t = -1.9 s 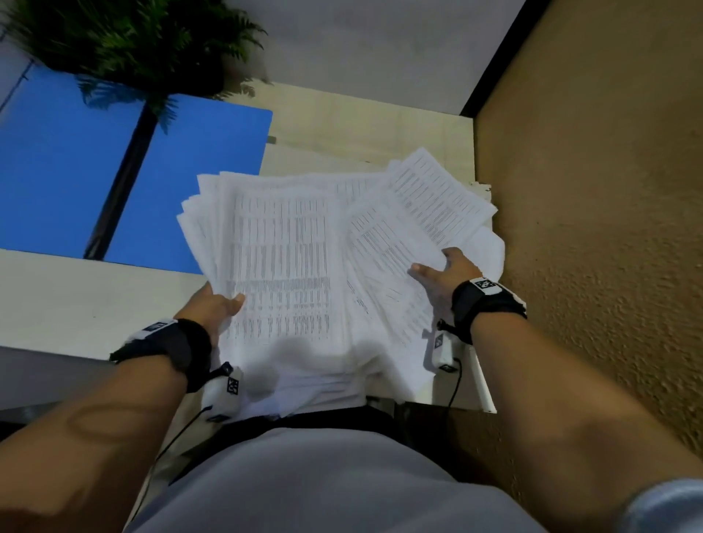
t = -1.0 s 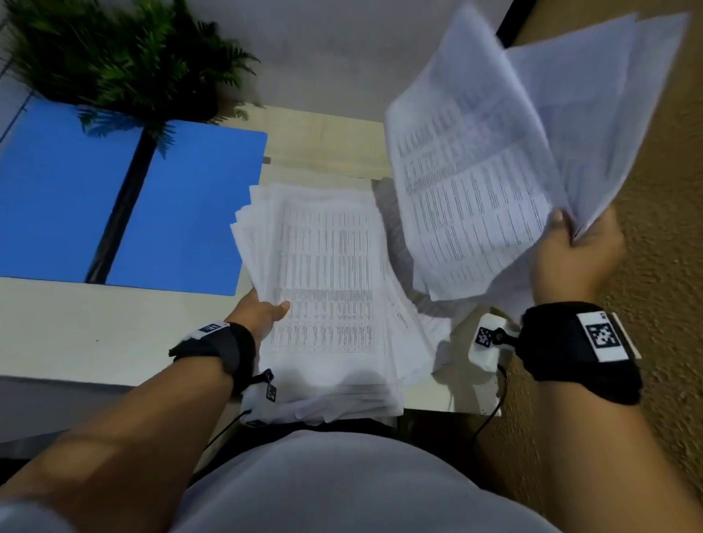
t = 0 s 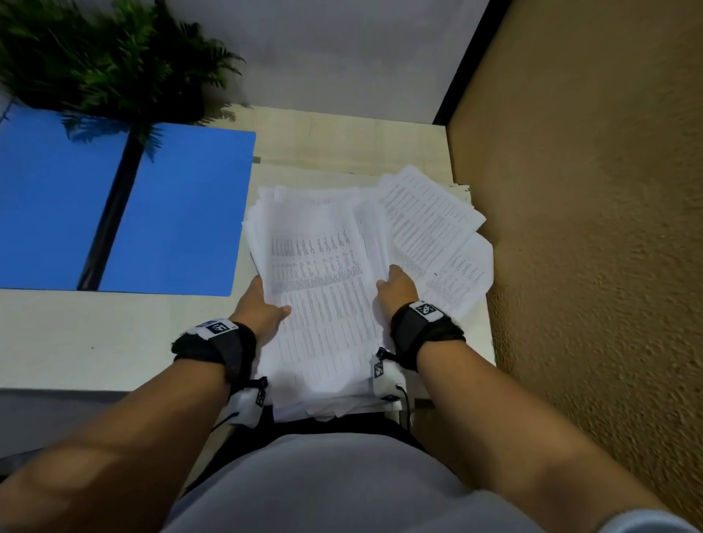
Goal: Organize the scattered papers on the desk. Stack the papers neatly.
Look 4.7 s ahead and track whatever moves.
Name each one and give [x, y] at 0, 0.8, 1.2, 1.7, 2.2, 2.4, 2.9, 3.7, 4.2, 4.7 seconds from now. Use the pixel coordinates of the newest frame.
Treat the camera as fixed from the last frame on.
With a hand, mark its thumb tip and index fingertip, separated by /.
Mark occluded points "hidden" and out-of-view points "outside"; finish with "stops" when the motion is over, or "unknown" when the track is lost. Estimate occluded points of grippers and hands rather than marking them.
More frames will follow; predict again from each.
stack of printed white papers: [324, 299] [322, 307] [324, 303] [308, 316] [331, 293] [332, 289] [324, 250] [359, 284] [355, 225] [356, 97]
bunch of loose printed sheets: [436, 236] [428, 210] [491, 154] [345, 232] [322, 254] hidden hidden hidden hidden hidden
left hand: [293, 309]/[280, 277] [272, 312]/[272, 289] [274, 310]/[271, 290] [274, 275]/[264, 283] [304, 293]/[284, 280] [290, 306]/[285, 283] [281, 276]/[271, 252] [325, 296]/[298, 288] [324, 264]/[289, 240] [286, 137]/[273, 102]
right hand: [388, 285]/[385, 281] [428, 260]/[434, 265] [524, 216]/[522, 213] [417, 249]/[415, 243] [390, 265]/[383, 268] [427, 255]/[446, 243] [412, 293]/[413, 290] [430, 241]/[426, 269] [415, 256]/[417, 232] [413, 173]/[424, 158]

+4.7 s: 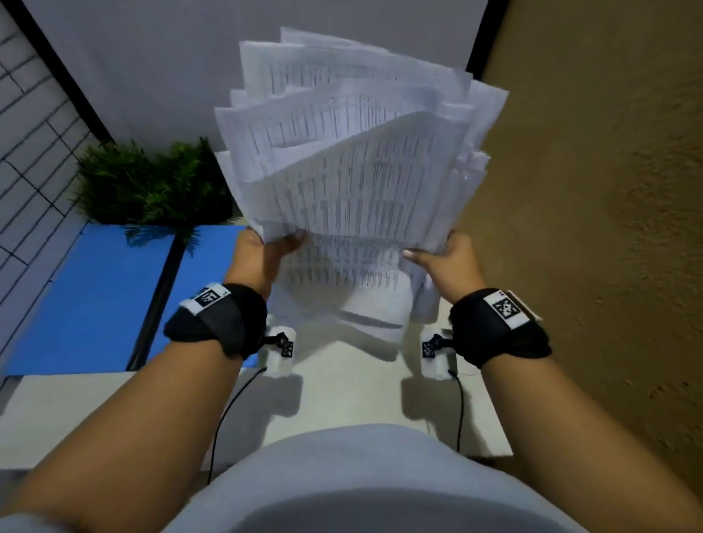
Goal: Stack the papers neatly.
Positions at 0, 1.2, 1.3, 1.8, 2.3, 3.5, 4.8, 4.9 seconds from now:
stack of printed white papers: [354, 203] [353, 257] [349, 258] [337, 264] [345, 264] [338, 268] [337, 269] [332, 267]
left hand: [304, 235]/[294, 211] [321, 247]/[297, 216] [312, 236]/[293, 208] [294, 197]/[289, 197] [299, 199]/[295, 199] [279, 195]/[283, 201] [269, 206]/[272, 206] [273, 198]/[278, 213]
right hand: [402, 251]/[409, 240] [395, 233]/[466, 192] [397, 228]/[461, 181] [391, 227]/[390, 214] [420, 220]/[417, 217] [402, 220]/[408, 207] [407, 219]/[408, 208] [386, 228]/[396, 209]

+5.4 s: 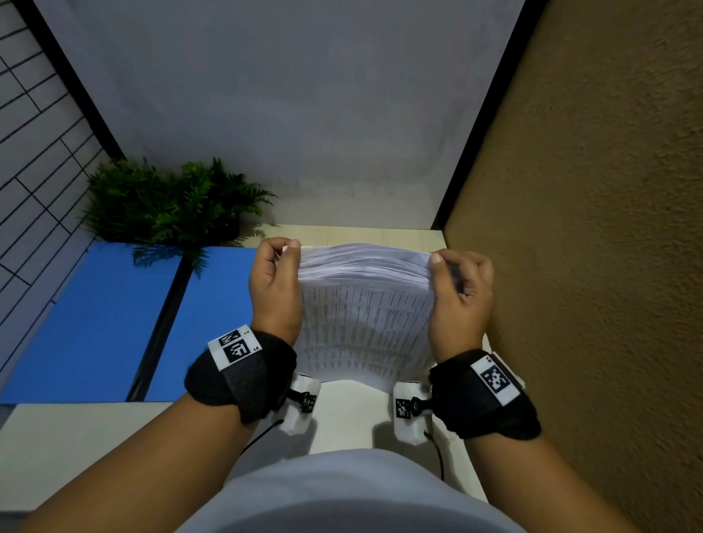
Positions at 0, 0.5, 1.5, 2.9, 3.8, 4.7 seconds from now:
stack of printed white papers: [365, 313] [364, 311] [369, 309] [386, 311] [383, 308] [379, 304]
left hand: [293, 243]/[299, 249] [309, 242]/[308, 254] [339, 287]/[307, 250] [329, 256]/[326, 239] [329, 236]/[332, 241] [316, 239]/[317, 229]
right hand: [438, 258]/[433, 258] [431, 272]/[430, 259] [413, 290]/[470, 250] [455, 264]/[458, 255] [448, 266]/[456, 247] [434, 272]/[444, 260]

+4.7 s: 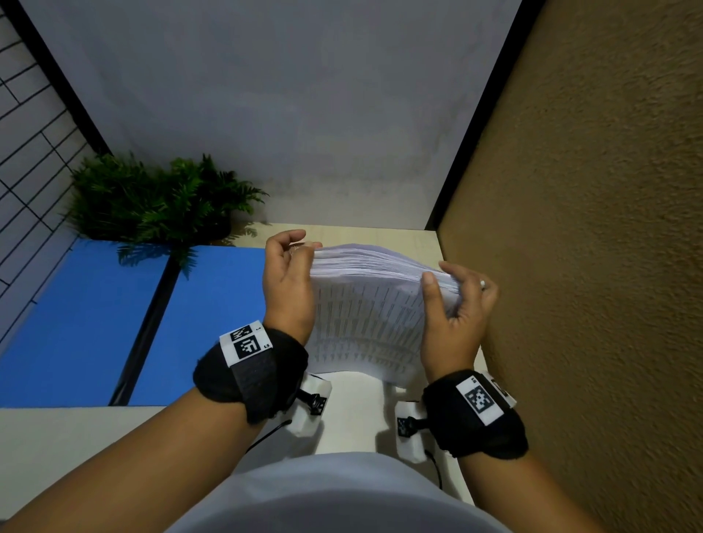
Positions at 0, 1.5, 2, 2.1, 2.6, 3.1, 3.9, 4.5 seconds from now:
stack of printed white papers: [368, 311] [377, 302] [387, 306] [388, 307] [387, 307] [391, 308] [391, 310] [389, 317]
left hand: [304, 243]/[305, 232] [356, 300]/[342, 269] [362, 297]/[337, 265] [364, 303]/[337, 268] [365, 303]/[340, 268] [364, 300]/[346, 271] [363, 290]/[346, 263] [364, 318]/[349, 288]
right hand: [424, 278]/[435, 266] [397, 297]/[425, 266] [432, 292]/[464, 272] [462, 289]/[481, 279] [470, 291]/[464, 282] [428, 307]/[491, 254] [438, 281]/[455, 268] [527, 298]/[529, 296]

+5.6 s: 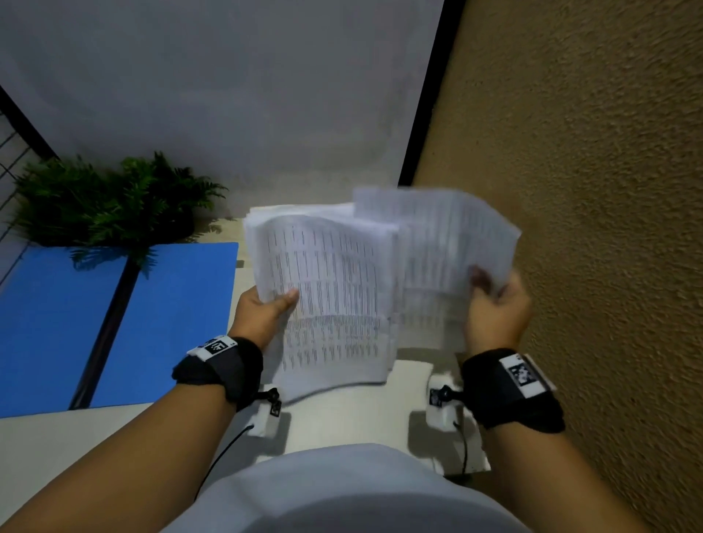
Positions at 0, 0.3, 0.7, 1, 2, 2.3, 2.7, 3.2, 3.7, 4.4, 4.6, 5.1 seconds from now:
stack of printed white papers: [327, 297] [313, 359] [320, 382] [329, 381] [339, 290] [344, 288] [344, 290] [338, 292] [337, 294] [340, 288] [341, 292] [344, 285]
single printed sheet: [442, 264] [430, 214] [325, 376] [333, 380] hidden hidden hidden hidden hidden hidden hidden hidden
left hand: [296, 293]/[293, 283] [290, 332]/[281, 323] [271, 322]/[271, 351] [288, 366]/[285, 349] [300, 252]/[278, 235] [321, 267]/[289, 242] [316, 258]/[289, 241] [267, 234]/[283, 230] [249, 235]/[258, 237] [333, 280]/[285, 231] [324, 253]/[277, 208] [310, 249]/[298, 224]
right hand: [471, 268]/[475, 269] [488, 216]/[495, 208] [368, 333]/[374, 329] [368, 348]/[382, 341] [380, 260]/[426, 240] [370, 270]/[412, 246] [372, 265]/[416, 240] [379, 260]/[396, 239] [376, 259]/[402, 235] [381, 253]/[398, 231] [378, 251]/[389, 237] [372, 286]/[381, 268]

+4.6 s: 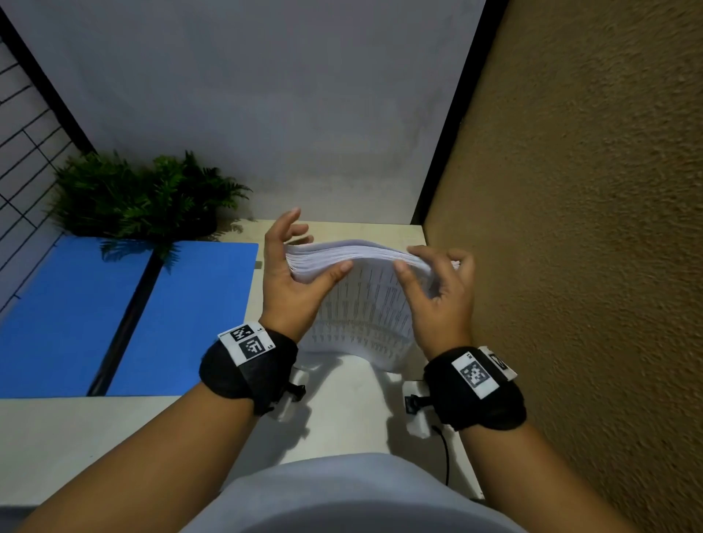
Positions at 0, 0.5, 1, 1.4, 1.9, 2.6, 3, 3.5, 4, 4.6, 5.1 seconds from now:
stack of printed white papers: [360, 302] [363, 295] [352, 287] [350, 286] [348, 341] [355, 329] [350, 339] [352, 334] [347, 310] [355, 306] [339, 292]
left hand: [346, 262]/[302, 215] [332, 257]/[322, 232] [306, 266]/[304, 256] [277, 285]/[271, 269] [291, 346]/[274, 324] [293, 345]/[284, 318] [292, 344]/[281, 320] [295, 339]/[280, 314] [327, 295]/[319, 286] [325, 295]/[301, 265] [303, 303]/[300, 291]
right hand: [401, 264]/[412, 250] [391, 297]/[401, 280] [374, 279]/[393, 273] [403, 310]/[420, 288] [415, 355]/[427, 327] [419, 335]/[432, 319] [418, 362]/[426, 332] [416, 348]/[429, 323] [377, 311]/[364, 306] [379, 306]/[396, 284] [361, 321]/[369, 298]

